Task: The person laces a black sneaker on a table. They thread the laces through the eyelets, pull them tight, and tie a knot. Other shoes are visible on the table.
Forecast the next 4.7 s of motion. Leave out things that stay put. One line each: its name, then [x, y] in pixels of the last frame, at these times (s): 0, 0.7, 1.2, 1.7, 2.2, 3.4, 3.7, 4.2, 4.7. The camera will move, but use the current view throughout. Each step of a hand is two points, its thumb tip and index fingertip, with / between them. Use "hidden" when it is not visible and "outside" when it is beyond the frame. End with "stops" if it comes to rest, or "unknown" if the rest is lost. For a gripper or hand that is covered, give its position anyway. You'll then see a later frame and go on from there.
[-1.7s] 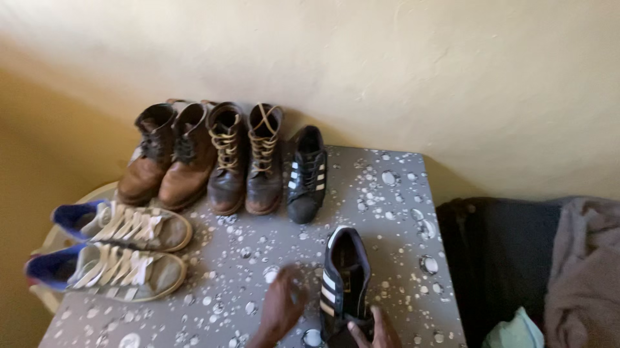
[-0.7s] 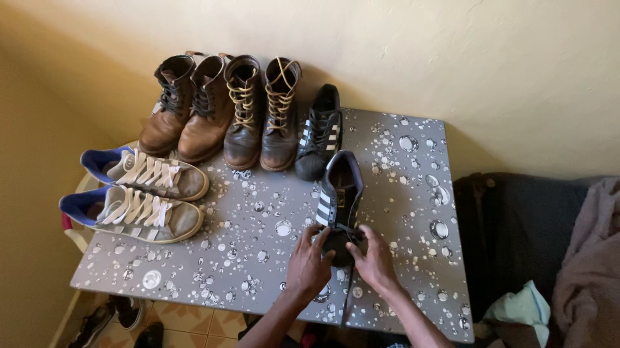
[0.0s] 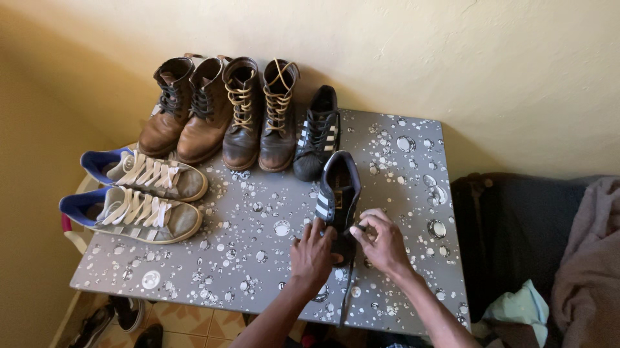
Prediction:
black shoelace: [351, 235] [340, 230] [321, 212] [330, 202] [317, 207] [291, 213] [298, 217] [306, 226] [306, 231]
left hand: [339, 260]/[332, 235] [335, 264]/[328, 236] [335, 260]/[326, 236] [332, 232]/[326, 232] [314, 221]/[323, 226] [258, 188]/[268, 192] [267, 211]/[254, 193] [334, 271]/[345, 236] [334, 273]/[342, 237]
right hand: [353, 230]/[361, 232] [343, 221]/[351, 227] [334, 189]/[335, 194] [359, 189]/[343, 182] [355, 216]/[346, 203] [338, 250]/[337, 233] [362, 229]/[360, 219] [355, 222]/[355, 222] [361, 221]/[355, 220]

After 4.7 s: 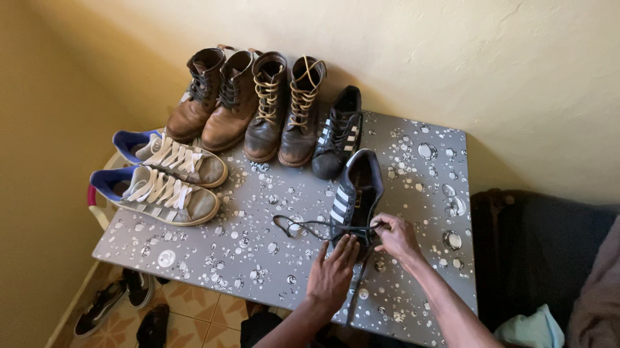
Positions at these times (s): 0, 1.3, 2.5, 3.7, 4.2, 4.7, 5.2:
black shoelace: [325, 227] [304, 225] stops
left hand: [344, 274]/[355, 240] [356, 233]/[356, 229] [356, 232]/[357, 230] [355, 230]/[358, 225] [352, 228]/[358, 229] [348, 233]/[354, 232] [347, 239]/[349, 229]
right hand: [376, 226]/[369, 224] [363, 222]/[376, 238] [369, 234]/[367, 237] [367, 225]/[368, 232] [363, 215]/[376, 224] stops

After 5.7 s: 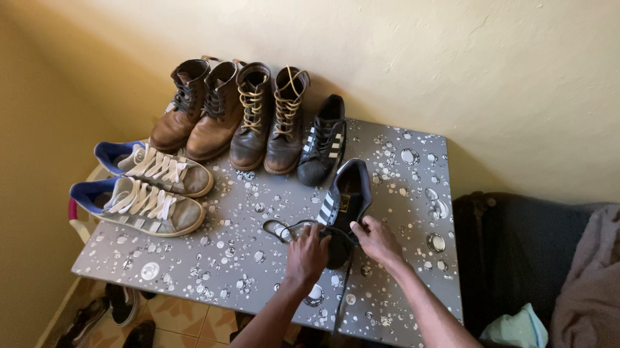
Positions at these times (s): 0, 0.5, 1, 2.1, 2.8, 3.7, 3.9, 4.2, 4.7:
black shoelace: [302, 224] [303, 223] [304, 222] [293, 224] [331, 272] [341, 287] stops
left hand: [327, 236]/[319, 227] [324, 233]/[320, 227] [301, 249]/[301, 244] [260, 220]/[266, 214] [378, 343]/[365, 346] [350, 231]/[340, 233] [352, 234]/[340, 232] [356, 238]/[340, 228] [352, 233]/[342, 228]
right hand: [353, 223]/[363, 229] [354, 223]/[364, 224] [339, 235]/[337, 235] [348, 240]/[350, 225] [347, 238]/[352, 240] [357, 238]/[350, 229] [362, 242]/[351, 231] [358, 240]/[352, 232] [355, 238]/[349, 235]

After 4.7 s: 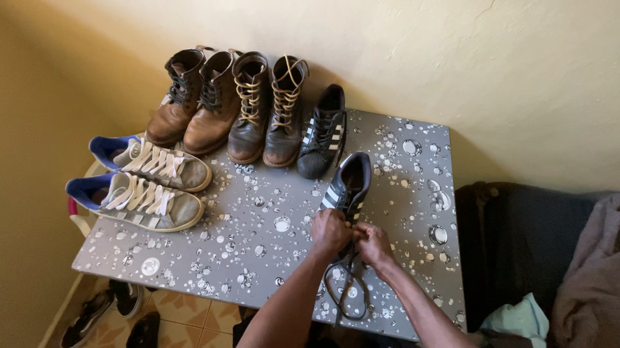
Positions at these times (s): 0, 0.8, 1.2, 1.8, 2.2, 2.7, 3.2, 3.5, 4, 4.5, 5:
left hand: [353, 230]/[343, 225] [351, 233]/[345, 230] [356, 235]/[344, 235] [358, 238]/[345, 230] [361, 240]/[349, 227] [361, 242]/[350, 230] [350, 231]/[350, 231] [359, 223]/[351, 234] [361, 223]/[349, 228] [364, 218]/[348, 227] [361, 217]/[353, 221]
right hand: [357, 235]/[351, 232] [354, 232]/[350, 238] [355, 231]/[352, 236] [364, 237]/[355, 239] [361, 236]/[355, 238] [361, 234]/[355, 237] [365, 234]/[360, 237] [360, 232]/[358, 234] [368, 223]/[360, 229] [375, 229]/[376, 226] [368, 221]/[371, 226]

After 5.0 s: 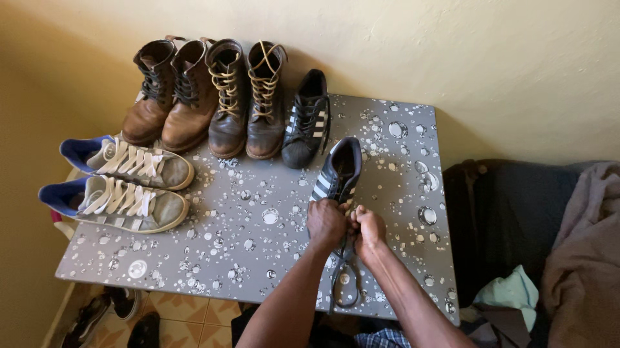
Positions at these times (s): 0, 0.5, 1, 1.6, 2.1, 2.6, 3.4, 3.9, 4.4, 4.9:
black shoelace: [344, 271] [345, 270] [346, 263] [341, 264] [340, 269] [344, 267] [359, 258] [359, 247] [349, 249] [335, 251]
left hand: [346, 208]/[339, 213] [346, 205]/[338, 211] [345, 220]/[339, 206] [345, 225]/[343, 217] [344, 226]/[342, 212] [344, 223]/[345, 213] [339, 219]/[343, 212] [362, 224]/[361, 217] [342, 231]/[341, 230] [324, 253]/[320, 254]
right hand: [355, 211]/[358, 216] [355, 208]/[346, 217] [368, 199]/[363, 211] [367, 205]/[361, 218] [349, 201]/[349, 209] [348, 201]/[348, 212] [411, 185]/[411, 203] [400, 187]/[400, 213] [373, 202]/[371, 224] [340, 250]/[339, 238]

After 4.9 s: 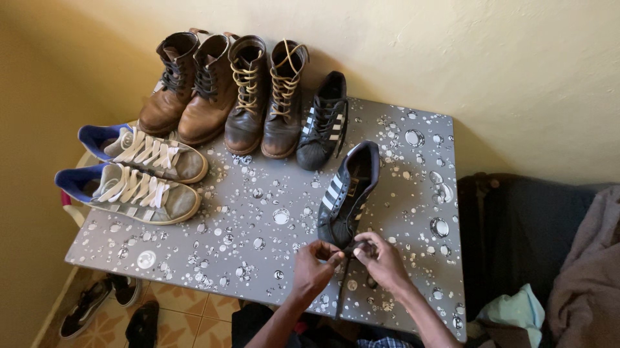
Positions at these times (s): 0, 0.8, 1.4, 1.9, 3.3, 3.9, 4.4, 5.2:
black shoelace: [351, 254] [353, 262] [354, 274] [277, 198] [247, 215] [259, 213] [256, 215] [256, 219]
left hand: [341, 255]/[336, 255] [341, 245]/[337, 249] [320, 221]/[324, 227] [210, 162]/[218, 183] [333, 242]/[315, 232] [308, 228]/[310, 220] [316, 235]/[315, 233] [317, 231]/[315, 232]
right hand: [356, 253]/[355, 241] [357, 254]/[350, 250] [341, 233]/[341, 218] [341, 237]/[347, 223] [347, 229]/[345, 226] [341, 237]/[340, 238] [330, 236]/[338, 222] [344, 245]/[339, 248]

